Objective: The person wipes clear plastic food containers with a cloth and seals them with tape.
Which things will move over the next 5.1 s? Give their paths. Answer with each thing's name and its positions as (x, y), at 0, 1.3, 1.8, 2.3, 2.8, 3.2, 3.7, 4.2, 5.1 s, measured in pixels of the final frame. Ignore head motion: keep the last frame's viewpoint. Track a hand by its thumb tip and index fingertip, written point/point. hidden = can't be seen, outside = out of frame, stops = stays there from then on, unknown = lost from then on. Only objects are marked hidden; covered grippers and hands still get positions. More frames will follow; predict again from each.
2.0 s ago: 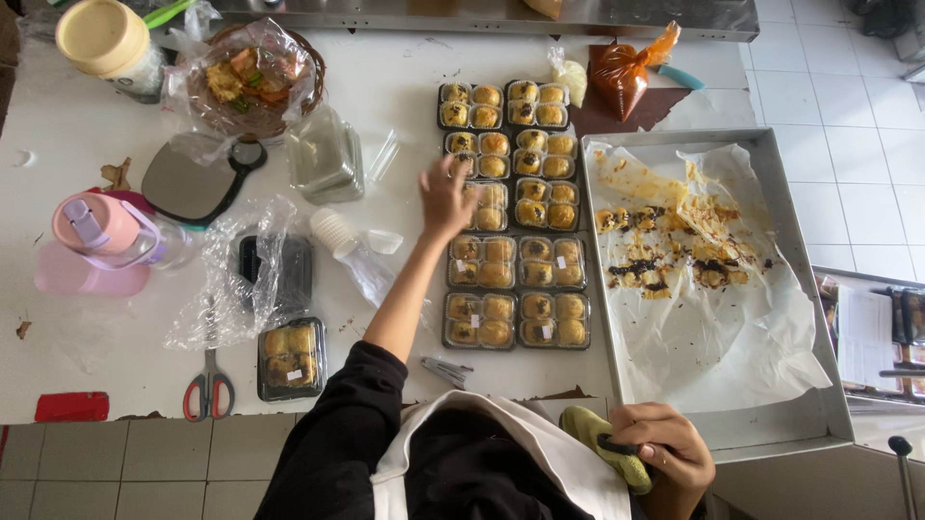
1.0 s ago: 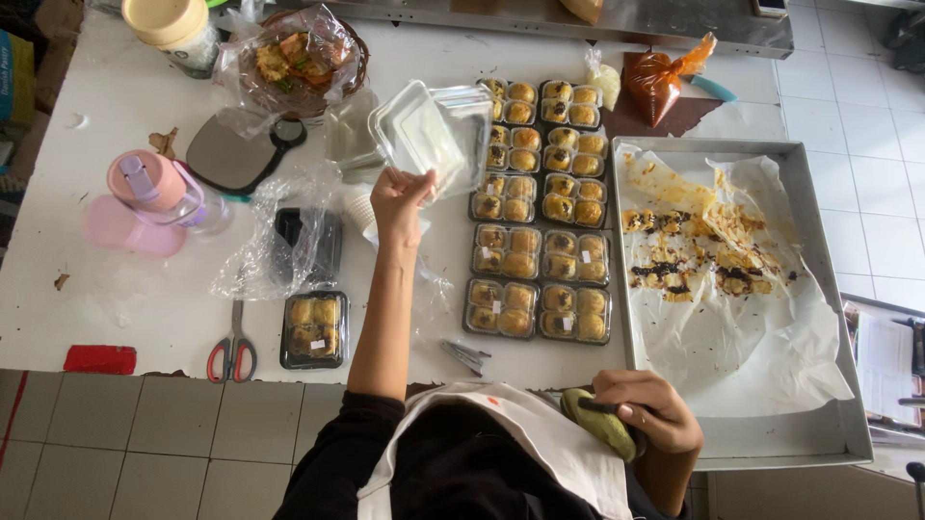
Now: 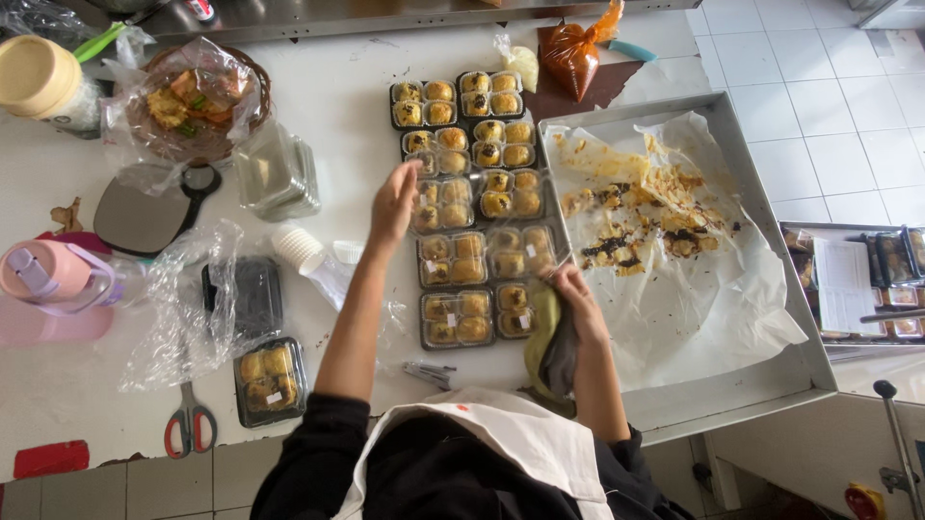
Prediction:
green and grey cloth: (549, 344) (533, 317) (502, 310) (503, 303) (502, 302) (504, 308) (511, 311) (504, 329) (501, 370)
clear plastic lid: (449, 181) (426, 141) stops
clear plastic lid: (522, 253) (500, 187) stops
clear plastic lid: hidden hidden hidden (266, 164) (270, 160) (272, 164) (247, 126) (483, 248) (463, 285)
clear plastic lid: hidden hidden hidden (263, 161) (266, 157) (268, 161) (242, 122) (483, 247) (471, 287)
left hand: (411, 170)/(421, 168) (423, 117)/(403, 91) (272, 149)/(264, 149) (269, 154)/(256, 145) (265, 155)/(251, 149) (271, 154)/(260, 148) (246, 129)/(228, 120) (465, 270)/(472, 278) (475, 330)/(474, 318)
right hand: (561, 277)/(558, 277) (541, 253)/(523, 248) (495, 254)/(480, 253) (498, 247)/(483, 248) (496, 248)/(484, 247) (498, 254)/(486, 253) (508, 258)/(497, 257) (484, 285)/(498, 232) (490, 341)/(472, 277)

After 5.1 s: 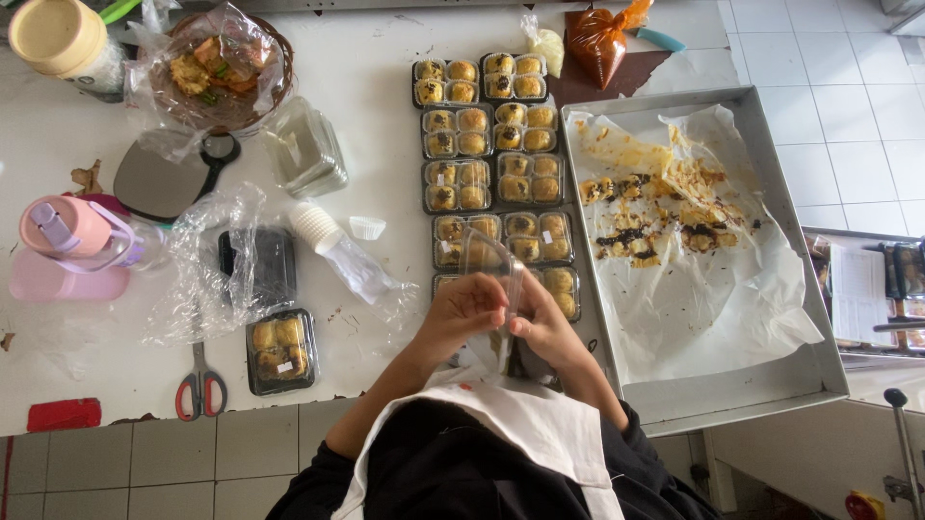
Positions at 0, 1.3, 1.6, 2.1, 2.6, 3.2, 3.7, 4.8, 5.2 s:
green and grey cloth: (523, 358) (579, 334) (583, 323) (580, 304) (567, 291) (568, 301) (539, 294) (536, 303) (539, 301)
clear plastic lid: (490, 272) (472, 200) (530, 124) (519, 132) stops
clear plastic lid: (499, 274) (569, 291) (577, 289) (581, 269) (534, 84) (511, 87) stops
clear plastic lid: (303, 146) (303, 146) (303, 146) (303, 146) (303, 146) (303, 146) (305, 153) (309, 146) (296, 91)
left hand: (501, 316)/(500, 305) (433, 167)/(447, 172) (537, 85)/(530, 98) (585, 139)/(568, 175) (510, 73)/(511, 66) (474, 70)/(465, 52) (319, 126)/(303, 137) (310, 131)/(303, 124) (340, 103)/(309, 95)
right hand: (517, 328)/(499, 265) (602, 290)/(629, 231) (614, 285)/(631, 236) (550, 285)/(605, 228) (545, 264)/(616, 216) (557, 265)/(615, 222) (521, 270)/(554, 220) (520, 276)/(552, 228) (524, 277)/(551, 230)

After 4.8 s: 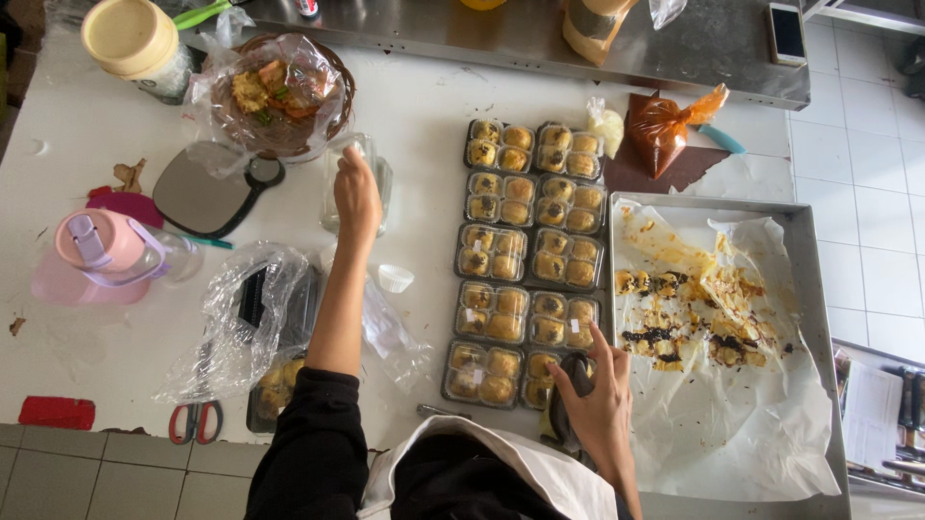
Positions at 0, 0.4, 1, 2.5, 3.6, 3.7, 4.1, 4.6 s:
green and grey cloth: (564, 400) (566, 399) (586, 410) (117, 446) (168, 414) stops
small metal and purple stapler: (442, 413) (442, 413) (442, 413) (442, 413) (444, 406) (463, 421) (492, 504) (549, 429)
clear plastic lid: (357, 182) (358, 135) (499, 135) (490, 146) stops
left hand: (360, 164)/(354, 156) (397, 147)/(370, 138) (508, 132)/(490, 130) (98, 465)/(86, 435) (397, 418)/(417, 415) (399, 406)/(414, 403) (438, 387)/(427, 366) (502, 394)/(492, 354)
right hand: (552, 368)/(594, 324) (555, 369)/(592, 325) (594, 374)/(633, 342) (485, 497)/(468, 488) (440, 424)/(429, 398) (448, 428)/(449, 388) outside/(483, 484) (518, 436)/(529, 435)

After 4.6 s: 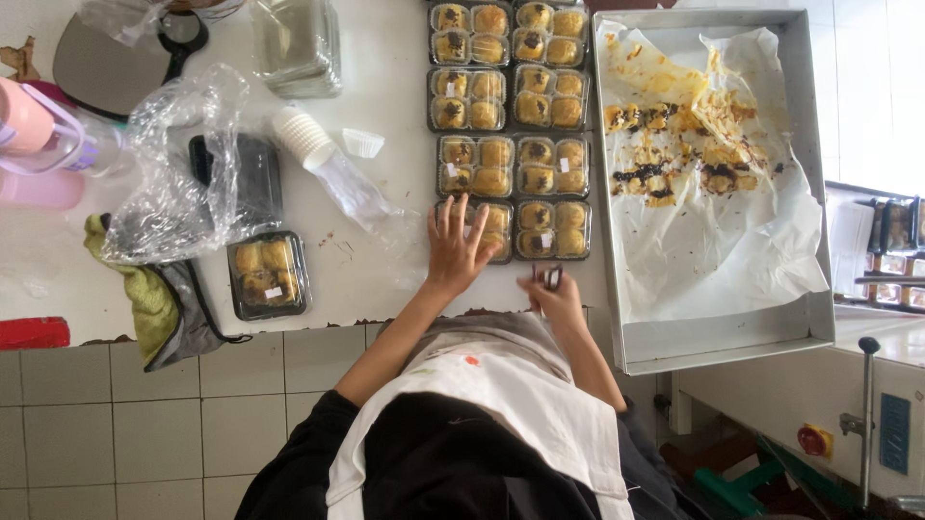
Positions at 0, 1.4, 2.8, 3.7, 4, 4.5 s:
small metal and purple stapler: (546, 279) (537, 247) (539, 245) (553, 302) (541, 269) (514, 272)
black pastry box with clear lid and label: (476, 231) (467, 216) (450, 257) (470, 335) (456, 301) (459, 303)
left hand: (500, 245)/(486, 205) (434, 221)/(435, 203) (367, 251)/(406, 236) (398, 305)/(440, 299) (393, 250)/(434, 257) (447, 240)/(470, 260)
right hand: (518, 284)/(528, 283) (508, 242)/(519, 224) (508, 244)/(511, 219) (529, 314)/(520, 281) (518, 278)/(509, 239) (491, 286)/(492, 251)

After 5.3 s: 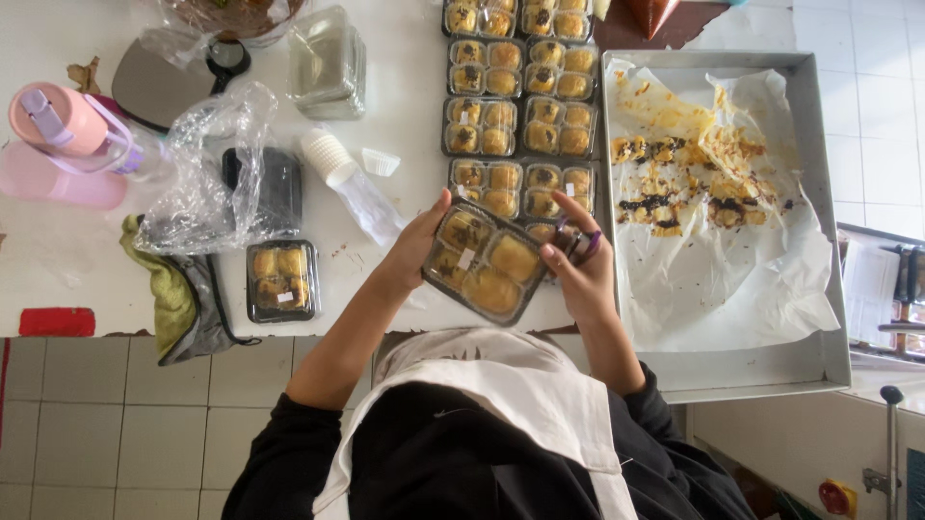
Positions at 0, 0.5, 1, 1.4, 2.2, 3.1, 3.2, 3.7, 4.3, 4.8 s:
small metal and purple stapler: (577, 243) (567, 226) (564, 229) (543, 240) (501, 278) (547, 229) (548, 210) (531, 174) (461, 274) (486, 267)
black pastry box with clear lid and label: (486, 261) (487, 234) (478, 214) (458, 244) (421, 259) (484, 264) (492, 246) (469, 208) (414, 180) (415, 181)
left hand: (442, 195)/(476, 220) (424, 186)/(464, 197) (403, 195)/(442, 193) (424, 186)/(455, 200) (389, 200)/(413, 233) (422, 256)/(435, 256) (429, 252)/(437, 257) (435, 251)/(434, 251) (430, 249)/(423, 255) (442, 257)/(435, 250)
right hand: (541, 248)/(558, 196) (545, 220)/(568, 177) (537, 225)/(564, 186) (522, 238)/(531, 207) (509, 260)/(488, 269) (528, 239)/(526, 237) (535, 223)/(531, 224) (532, 160)/(516, 177) (465, 251)/(440, 250) (491, 244)/(470, 247)

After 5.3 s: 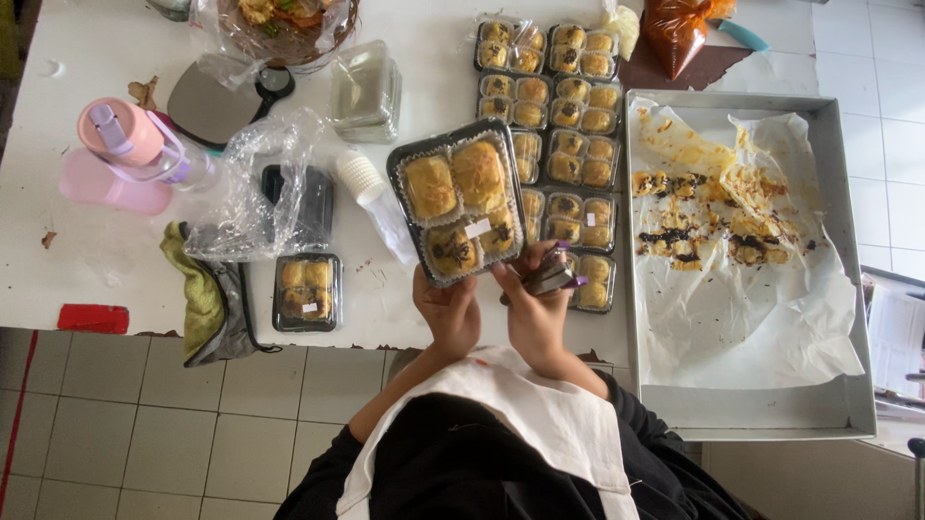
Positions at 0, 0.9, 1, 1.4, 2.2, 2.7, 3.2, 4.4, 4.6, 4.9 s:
small metal and purple stapler: (551, 274) (565, 278) (565, 278) (564, 279) (547, 273) (501, 292) (510, 292) (551, 269) (573, 267) (558, 273)
black pastry box with clear lid and label: (457, 201) (461, 209) (463, 211) (462, 210) (456, 198) (461, 196) (476, 200) (461, 189) (481, 218) (476, 271)
left hand: (466, 279)/(451, 268) (471, 285)/(468, 282) (472, 285)/(469, 280) (469, 289)/(468, 286) (466, 273)/(461, 266) (471, 273)/(466, 264) (482, 272)/(479, 268) (454, 267)/(448, 255) (426, 254)/(420, 250) (415, 233)/(424, 240)
right hand: (500, 271)/(532, 264) (502, 279)/(539, 269) (503, 282)/(541, 270) (502, 282)/(542, 268) (536, 261)/(525, 258) (512, 272)/(482, 268) (518, 267)/(493, 278) (554, 241)/(541, 256) (567, 236)/(552, 238) (542, 259)/(529, 253)

